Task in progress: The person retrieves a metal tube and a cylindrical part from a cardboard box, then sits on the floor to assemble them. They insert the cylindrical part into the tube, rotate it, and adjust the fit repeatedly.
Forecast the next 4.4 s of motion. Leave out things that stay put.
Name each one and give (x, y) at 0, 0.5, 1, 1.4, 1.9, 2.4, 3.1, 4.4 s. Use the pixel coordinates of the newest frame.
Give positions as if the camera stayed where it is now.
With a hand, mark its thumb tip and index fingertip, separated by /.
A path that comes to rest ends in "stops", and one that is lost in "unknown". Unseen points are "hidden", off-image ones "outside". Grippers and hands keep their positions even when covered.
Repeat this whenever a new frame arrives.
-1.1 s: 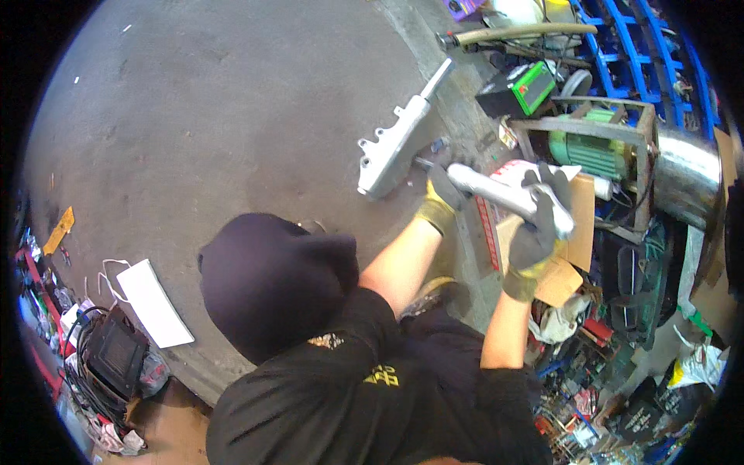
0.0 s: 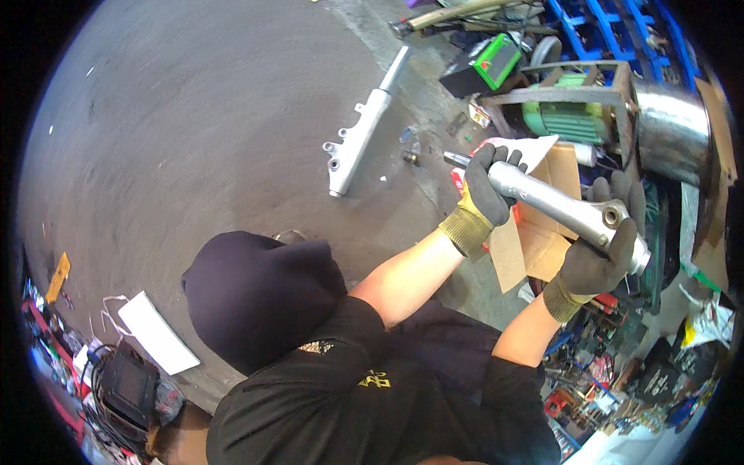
smooth silver fork leg with chrome tube: (544, 201) (533, 183) (371, 150) (319, 134) (321, 98) (325, 124) stops
silver fork leg with mounting brackets: (364, 127) (364, 127) (364, 127) (369, 123) (385, 146) (421, 171) (458, 188) (460, 207)
left hand: (491, 147)/(498, 147) (472, 122)/(483, 125) (411, 88)/(401, 88) (349, 94)/(335, 97) (338, 86)/(315, 79) (399, 69)/(386, 52) (494, 132)/(483, 52) (409, 19)/(441, 56)
right hand: (632, 227)/(632, 187) (611, 217)/(605, 185) (407, 175)/(400, 173) (364, 125)/(376, 124) (375, 142)/(368, 142) (400, 182)/(405, 170) (421, 202)/(412, 185) (439, 229)/(416, 205)

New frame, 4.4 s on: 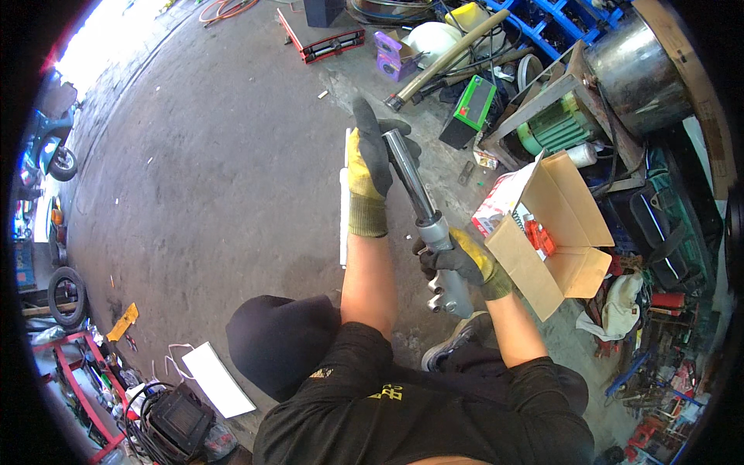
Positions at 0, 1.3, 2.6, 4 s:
silver fork leg with mounting brackets: (436, 235) (430, 254) (434, 202) (448, 192)
left hand: (353, 107)/(400, 121) (396, 126)/(415, 155) (419, 189)/(434, 185) (434, 183)/(448, 175)
right hand: (435, 261)/(419, 248) (420, 259)/(412, 255) (514, 209)/(511, 166) (527, 184)/(520, 147)

